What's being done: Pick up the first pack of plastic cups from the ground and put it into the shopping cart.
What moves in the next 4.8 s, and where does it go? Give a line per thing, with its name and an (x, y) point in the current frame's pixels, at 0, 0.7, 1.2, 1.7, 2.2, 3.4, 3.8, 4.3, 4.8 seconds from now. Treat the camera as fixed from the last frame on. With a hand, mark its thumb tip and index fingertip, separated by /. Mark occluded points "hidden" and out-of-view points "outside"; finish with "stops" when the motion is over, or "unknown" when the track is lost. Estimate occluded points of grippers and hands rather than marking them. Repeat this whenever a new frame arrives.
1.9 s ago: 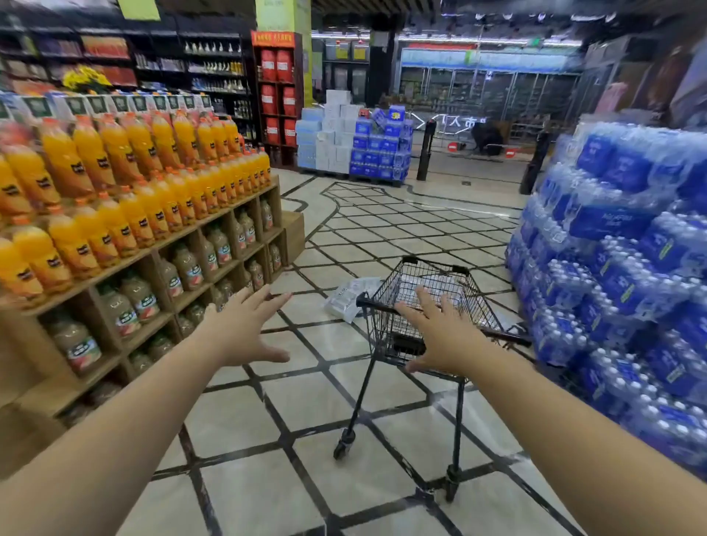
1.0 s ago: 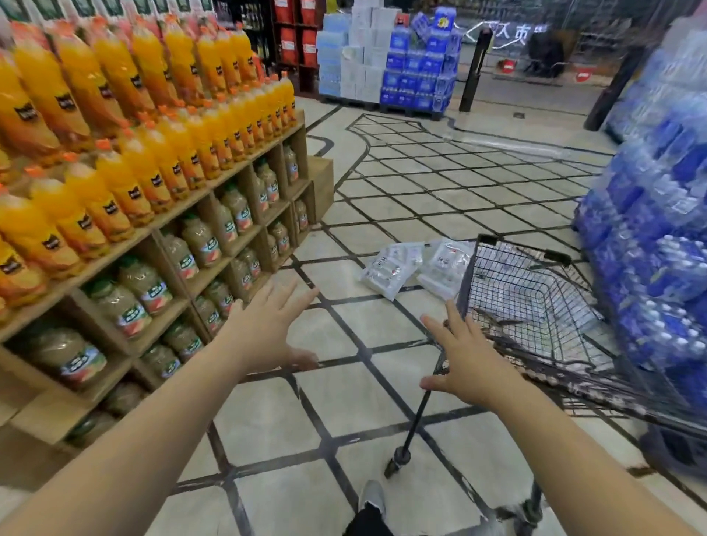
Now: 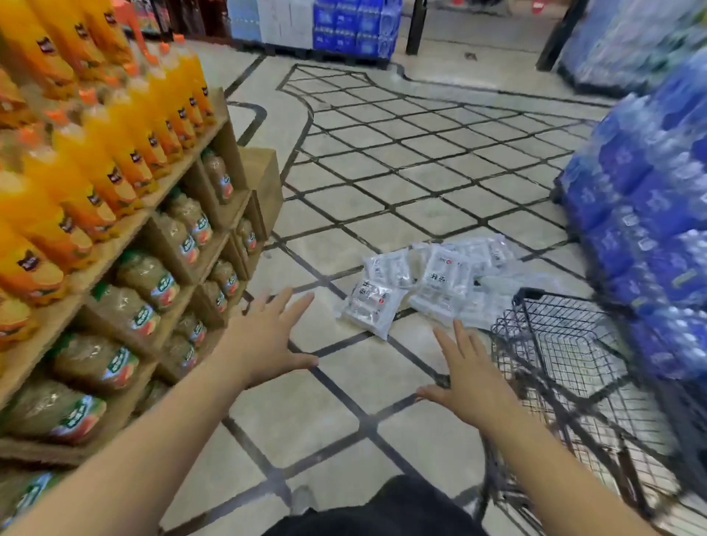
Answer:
clear pack of plastic cups: (371, 305) (371, 305) (371, 305) (371, 305) (371, 305) (384, 214) (403, 134) (485, 133) (603, 200)
left hand: (325, 352)/(313, 282) (377, 224)/(370, 184) (371, 201)/(371, 173) (356, 223)/(359, 205) (353, 287)/(352, 272) (368, 218)/(365, 194) (386, 142)/(385, 112) (462, 138)/(474, 103) (570, 202)/(599, 167)
right hand: (414, 381)/(439, 321) (421, 256)/(437, 223) (409, 228)/(432, 209) (398, 248)/(420, 236) (384, 304)/(401, 294) (385, 234)/(407, 227) (407, 158)/(433, 144) (479, 159)/(521, 148) (586, 232)/(644, 232)

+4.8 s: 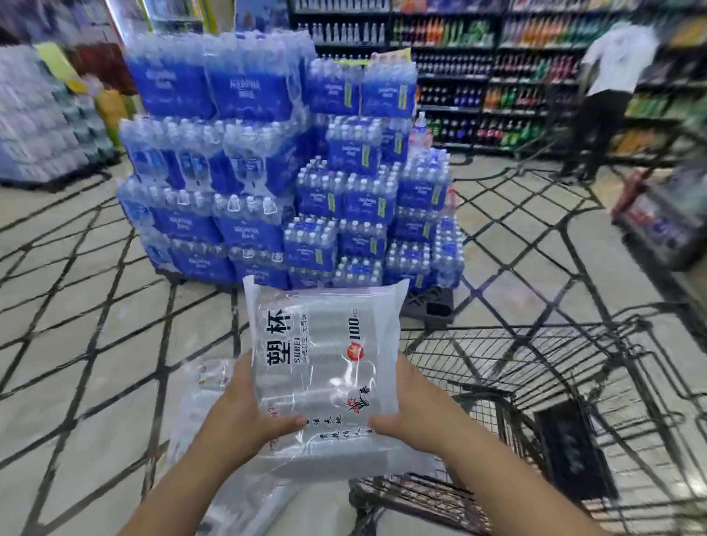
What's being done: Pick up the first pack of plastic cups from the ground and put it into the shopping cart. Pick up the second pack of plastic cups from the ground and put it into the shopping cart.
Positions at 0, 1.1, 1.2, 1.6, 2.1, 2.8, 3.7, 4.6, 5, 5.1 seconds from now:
clear pack of plastic cups: (326, 376) (451, 330) (457, 332) (501, 359) (508, 393) (480, 421) (468, 423) stops
left hand: (313, 421)/(263, 342) (430, 345)/(424, 288) (436, 347)/(429, 292) (494, 371)/(466, 318) (506, 418)/(472, 378) (471, 440)/(445, 406) (416, 397)/(395, 344) outside outside outside
right hand: (370, 426)/(379, 352) (466, 371)/(506, 338) (472, 374)/(512, 345) (526, 402)/(556, 368) (539, 433)/(559, 408) (514, 450)/(517, 428) (486, 402)/(491, 355) (200, 502)/(196, 430) (191, 464)/(178, 409) (200, 442)/(186, 394)

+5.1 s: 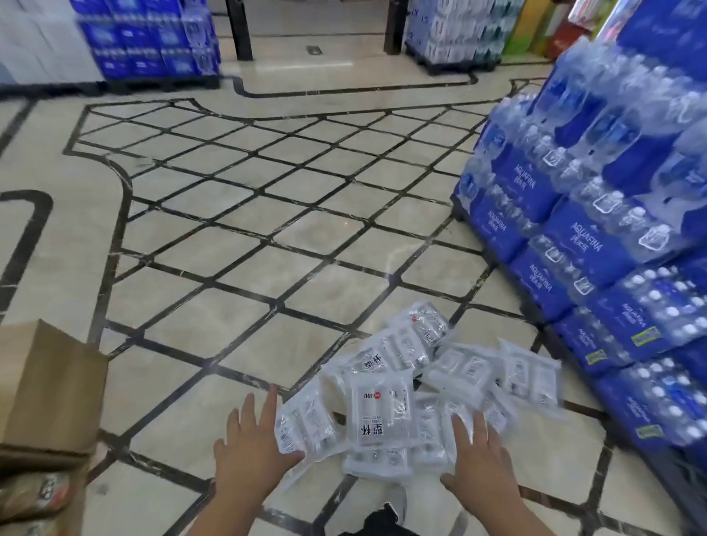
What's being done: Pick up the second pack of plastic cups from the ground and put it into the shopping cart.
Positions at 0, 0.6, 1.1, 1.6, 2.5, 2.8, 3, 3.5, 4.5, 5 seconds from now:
clear pack of plastic cups: (381, 409) (381, 409) (377, 404) (377, 401) (429, 320) (440, 340) (453, 344) (515, 406) outside outside
left hand: (310, 444)/(268, 382) (358, 405)/(339, 366) (358, 438)/(344, 401) (362, 428)/(340, 394) (407, 355)/(394, 291) (407, 370)/(408, 303) (413, 365)/(425, 301) (460, 415)/(494, 340) outside outside
right hand: (437, 469)/(457, 407) (435, 423)/(448, 393) (397, 433)/(417, 404) (397, 433)/(417, 401) (464, 377)/(511, 334) (461, 409)/(521, 371) (465, 409)/(547, 394) (514, 498)/(630, 512) outside outside

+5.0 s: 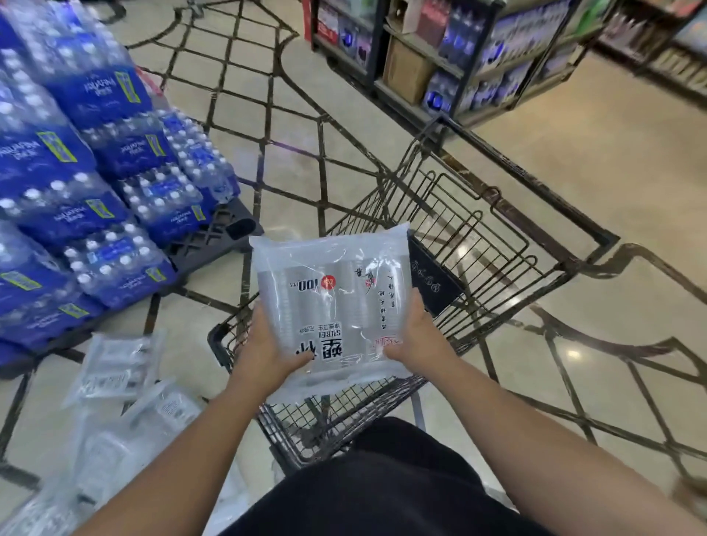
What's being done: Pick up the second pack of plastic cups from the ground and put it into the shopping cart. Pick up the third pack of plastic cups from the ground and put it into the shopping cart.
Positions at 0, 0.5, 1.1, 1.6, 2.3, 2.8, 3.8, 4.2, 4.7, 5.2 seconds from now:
clear pack of plastic cups: (334, 312) (358, 306) (365, 310) (364, 311) (354, 313) stops
left hand: (319, 358)/(275, 298) (358, 338)/(310, 289) (372, 333)/(323, 314) (363, 347)/(327, 306) (328, 348)/(287, 290) outside outside outside outside outside
right hand: (384, 353)/(404, 292) (405, 329)/(409, 282) (408, 318)/(405, 282) (409, 317)/(393, 284) (375, 305)/(347, 252) (295, 438)/(233, 385) outside outside outside outside

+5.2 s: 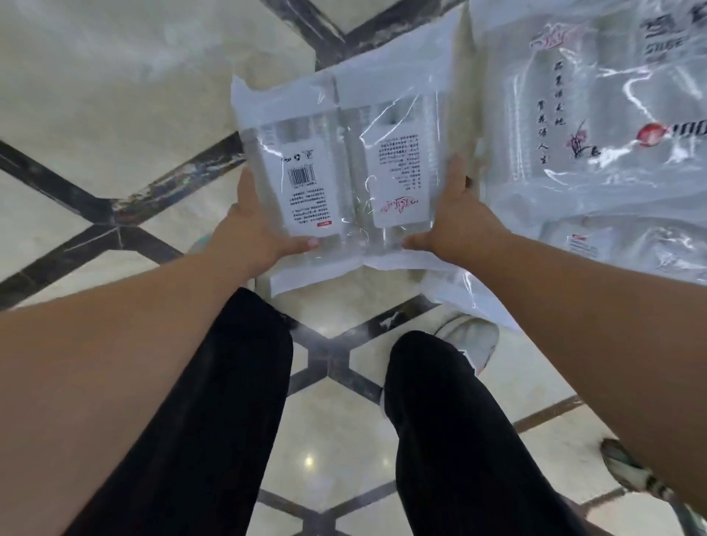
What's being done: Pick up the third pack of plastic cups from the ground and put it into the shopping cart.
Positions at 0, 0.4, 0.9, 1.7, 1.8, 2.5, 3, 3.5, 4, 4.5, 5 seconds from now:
clear pack of plastic cups: (348, 171) (328, 131) hidden hidden hidden hidden hidden hidden outside outside outside
left hand: (317, 243)/(249, 171) (303, 238)/(184, 120) unknown
right hand: (405, 245)/(457, 152) (406, 235)/(478, 118) unknown

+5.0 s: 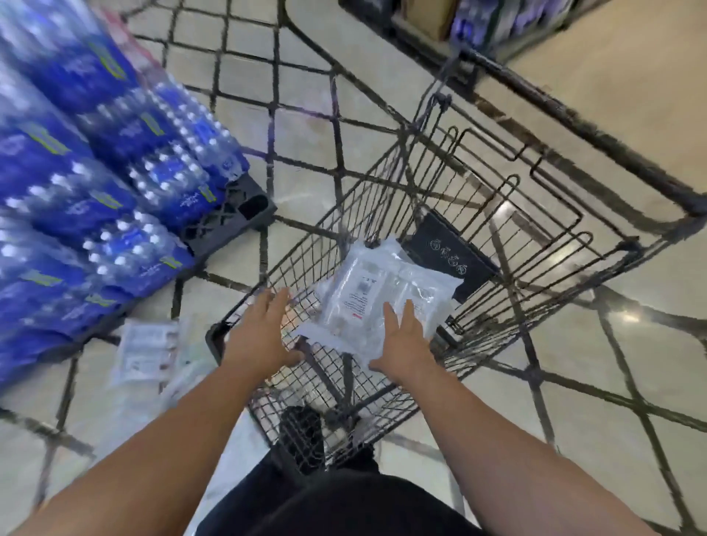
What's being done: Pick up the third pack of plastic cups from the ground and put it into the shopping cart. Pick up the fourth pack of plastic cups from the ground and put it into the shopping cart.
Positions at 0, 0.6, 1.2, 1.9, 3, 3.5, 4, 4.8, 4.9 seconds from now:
left hand: (306, 355)/(282, 283) outside outside outside outside outside outside outside outside
right hand: (371, 362)/(389, 299) (172, 482)/(138, 406) outside outside/(117, 529) (263, 519)/(245, 489) outside/(166, 511) (36, 465)/(30, 388) (22, 421)/(76, 323) (36, 418)/(89, 324)

